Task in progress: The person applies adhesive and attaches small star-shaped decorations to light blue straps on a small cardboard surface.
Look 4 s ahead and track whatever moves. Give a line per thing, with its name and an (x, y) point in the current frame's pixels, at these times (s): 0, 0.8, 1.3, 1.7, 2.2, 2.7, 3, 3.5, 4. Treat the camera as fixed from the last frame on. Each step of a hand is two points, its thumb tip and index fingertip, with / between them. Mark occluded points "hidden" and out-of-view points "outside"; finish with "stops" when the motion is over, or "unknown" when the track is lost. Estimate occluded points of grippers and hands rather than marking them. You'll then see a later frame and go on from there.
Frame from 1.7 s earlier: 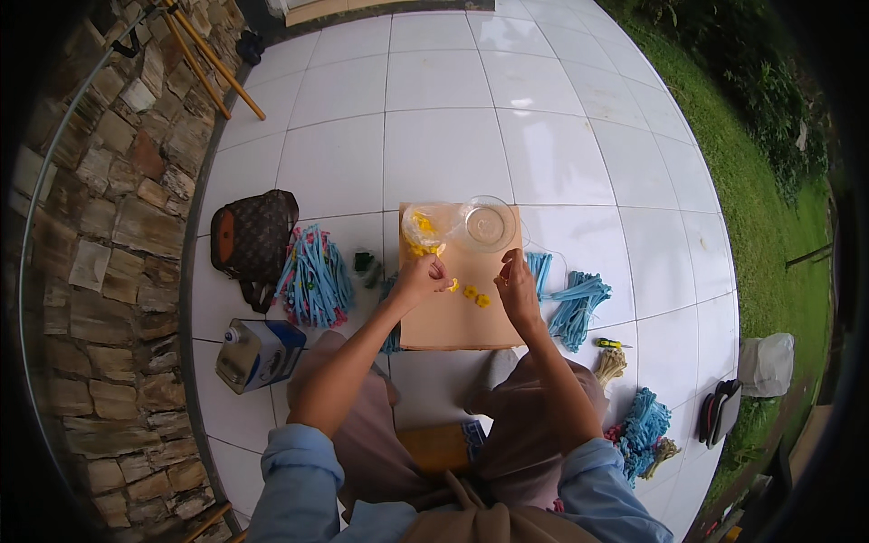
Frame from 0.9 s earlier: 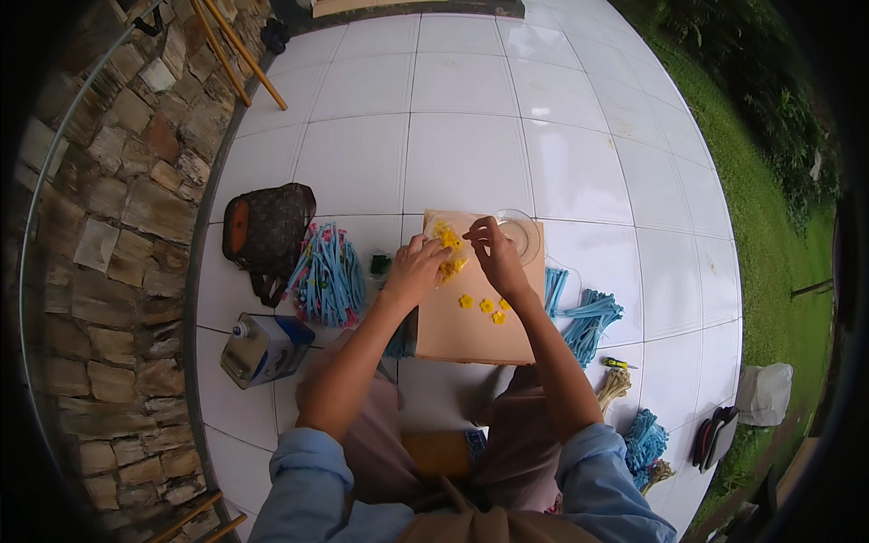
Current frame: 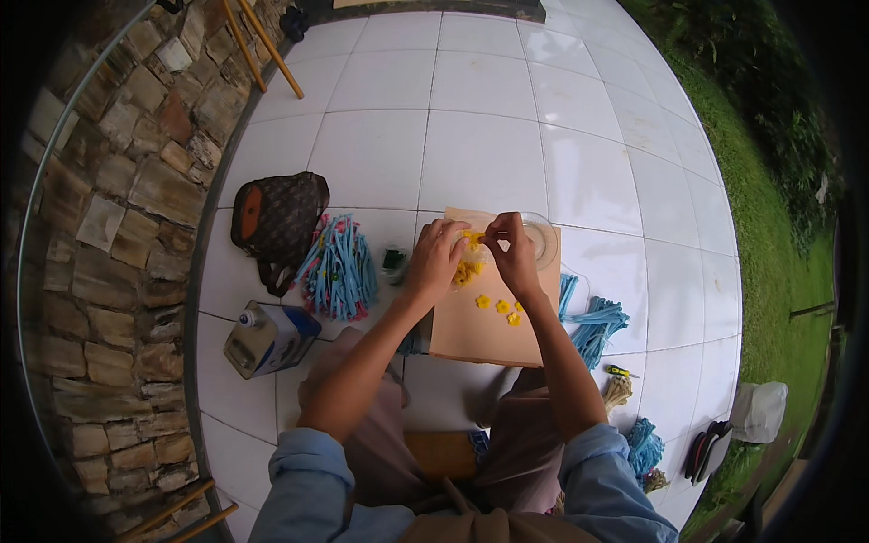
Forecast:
clear plastic bag of yellow decorations: (467, 254) (470, 267) (475, 257) (469, 254) (424, 242) (412, 244) (424, 252) stops
yellow star-shaped decoration: hidden (495, 241) (502, 278) (507, 303) stops
left hand: (465, 239)/(462, 224) (482, 235)/(485, 236) (476, 233)/(470, 232) (464, 238)/(456, 215) (408, 233)/(398, 214) (407, 254)/(401, 239) (409, 256)/(400, 243) (413, 219)/(415, 216) (476, 291)/(479, 277)
right hand: (487, 236)/(497, 224) (512, 234)/(531, 223) (514, 289)/(515, 269) (525, 257)/(528, 246) (444, 236)/(453, 205) (410, 254)/(425, 221) (413, 260)/(439, 234) (425, 252)/(421, 227) (544, 274)/(544, 254)

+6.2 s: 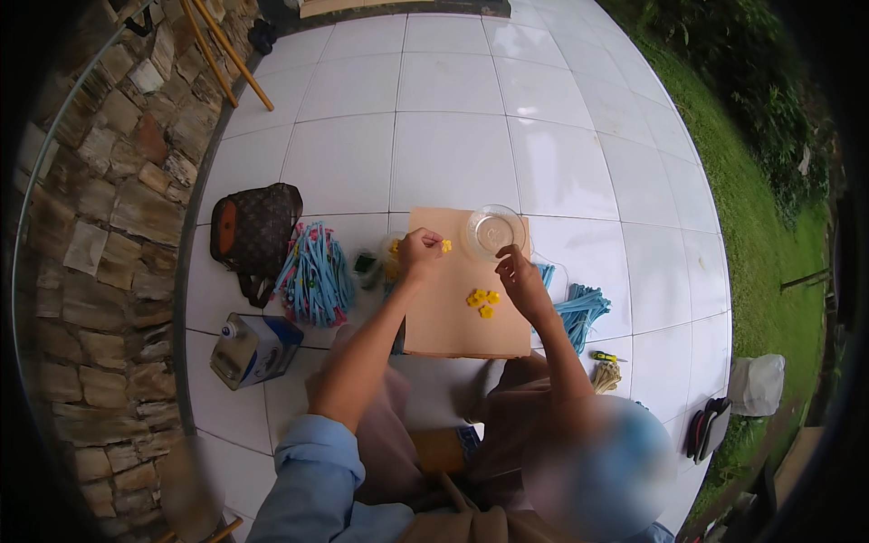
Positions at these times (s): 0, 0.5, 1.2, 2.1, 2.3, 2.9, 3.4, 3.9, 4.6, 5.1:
yellow star-shaped decoration: (472, 301) (472, 301) (479, 245) (475, 239) (475, 237) (478, 231) (428, 248) stops
yellow star-shaped decoration: (479, 295) (479, 295) (479, 295) (479, 295) (479, 295) (479, 295) (479, 295) (476, 298) (471, 242) (475, 235)
left hand: (440, 241)/(439, 238) (432, 229)/(429, 227) (474, 245)/(470, 245) (470, 237)/(470, 232) (470, 234)/(472, 229) (470, 231)/(475, 225) (420, 243)/(421, 239) (477, 303)/(477, 287) (464, 242)/(466, 237) (466, 239)/(470, 232)
right hand: (503, 275)/(502, 260) (485, 295)/(482, 273) (522, 268)/(511, 245) (515, 261)/(507, 240) (516, 251)/(506, 228) (501, 254)/(487, 233) (521, 257)/(511, 240) (515, 261)/(504, 243) (504, 257)/(490, 241) (500, 259)/(482, 238)

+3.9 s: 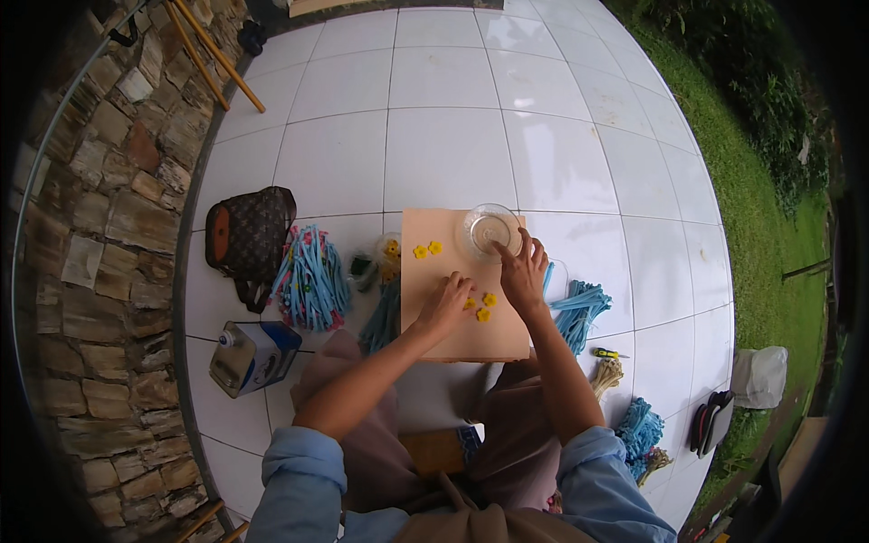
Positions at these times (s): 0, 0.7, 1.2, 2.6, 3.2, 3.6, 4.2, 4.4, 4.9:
yellow star-shaped decoration: (468, 303) (460, 246) (465, 238) (444, 277) stops
yellow star-shaped decoration: (489, 300) (489, 300) (489, 300) (489, 300) (494, 301) (494, 302) (486, 260) (482, 244) (479, 232)
left hand: (471, 305)/(470, 289) (455, 245)/(457, 239) (456, 241)/(461, 234) (484, 318)/(483, 301) (490, 300)/(486, 291) (489, 305)/(488, 295) (494, 291)/(491, 284) (480, 249)/(480, 243) (473, 237)/(470, 233)
right hand: (509, 261)/(497, 242) (496, 260)/(481, 243) (493, 261)/(473, 241) (499, 262)/(495, 245) (514, 249)/(508, 236) (524, 254)/(517, 239) (525, 253)/(518, 239) (517, 257)/(510, 242) (501, 257)/(490, 236)

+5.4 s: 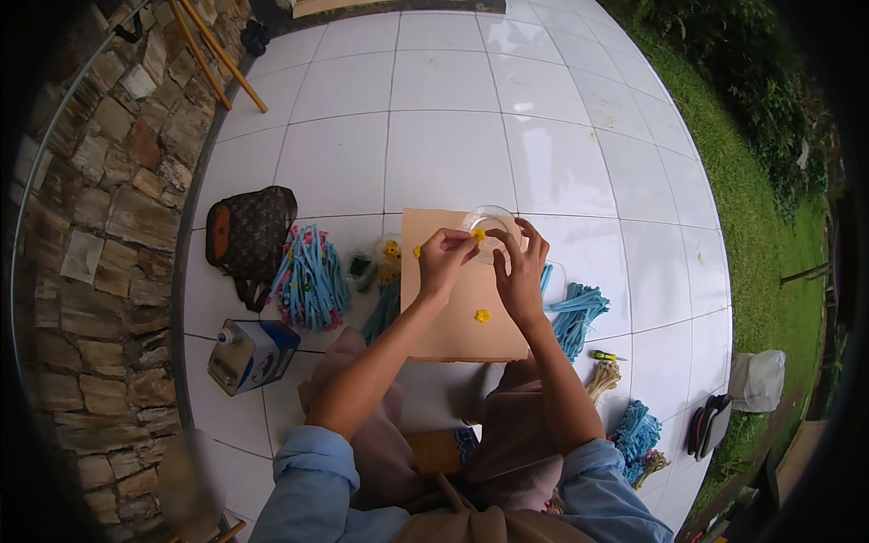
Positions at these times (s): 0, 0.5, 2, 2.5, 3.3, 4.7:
clear plastic bag of green decorations: (361, 269) (361, 269) (361, 269) (361, 269) (361, 269) (348, 249)
yellow star-shaped decoration: (478, 233) (428, 270) hidden hidden (427, 271) (427, 271)
yellow star-shaped decoration: (482, 315) (482, 315) (468, 244) (466, 244) (421, 236) (417, 235)
left hand: (471, 239)/(467, 237) (421, 266)/(419, 262) (461, 246)/(462, 243) (457, 243)/(459, 240) (413, 236)/(408, 233) (328, 238)/(336, 245)
right hand: (502, 253)/(495, 234) (498, 261)/(499, 241) (496, 262)/(480, 245) (490, 260)/(475, 243) (492, 258)/(492, 247) (359, 239)/(369, 221)

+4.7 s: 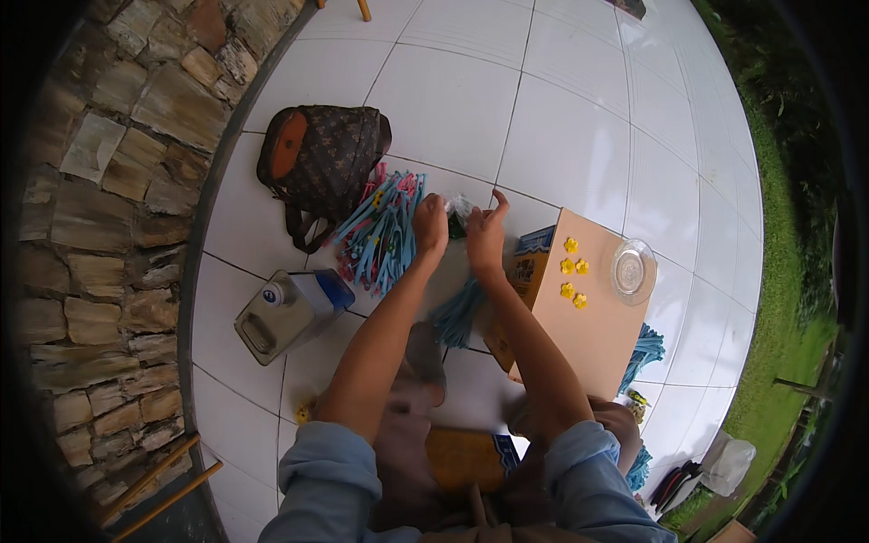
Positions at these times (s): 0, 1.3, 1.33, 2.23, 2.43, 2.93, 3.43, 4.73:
clear plastic bag of green decorations: (458, 217) (590, 343) (589, 344) (608, 357) stops
green star-shaped decoration: hidden hidden hidden (638, 327) (638, 329) (614, 301) (606, 306) (606, 306)
green star-shaped decoration: hidden hidden hidden (643, 332) (642, 336) (650, 317) (621, 329) hidden
left hand: (438, 197)/(441, 207) (568, 339)/(592, 318) (569, 340)/(591, 318) (629, 328)/(626, 321) (632, 328)/(629, 321) (617, 298)/(613, 292) (601, 293)/(602, 287) (635, 338)/(645, 322)
right hand: (476, 211)/(492, 194) (594, 345)/(619, 318) (594, 345)/(619, 317) (637, 340)/(680, 319) (638, 341)/(677, 319) (649, 319)/(671, 310) (631, 321)/(647, 309) (644, 335)/(664, 321)

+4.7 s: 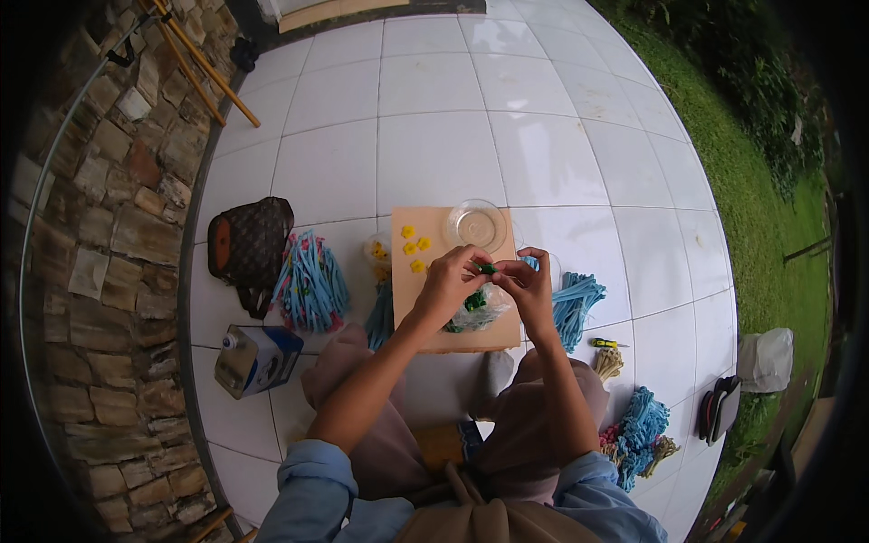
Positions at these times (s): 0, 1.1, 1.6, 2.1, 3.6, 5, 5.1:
clear plastic bag of green decorations: (475, 307) (475, 307) (475, 307) (474, 300) (334, 255) (348, 260) (348, 260)
left hand: (488, 280)/(488, 262) (470, 264)/(464, 259) (471, 263)/(467, 258) (464, 261)/(455, 259) (338, 255)/(329, 246) (458, 272)/(461, 261) (458, 274)/(461, 265)
right hand: (497, 274)/(519, 253) (496, 261)/(510, 245) (496, 261)/(510, 248) (499, 259)/(508, 248) (358, 240)/(352, 218) (479, 248)/(483, 224) (476, 247)/(478, 224)

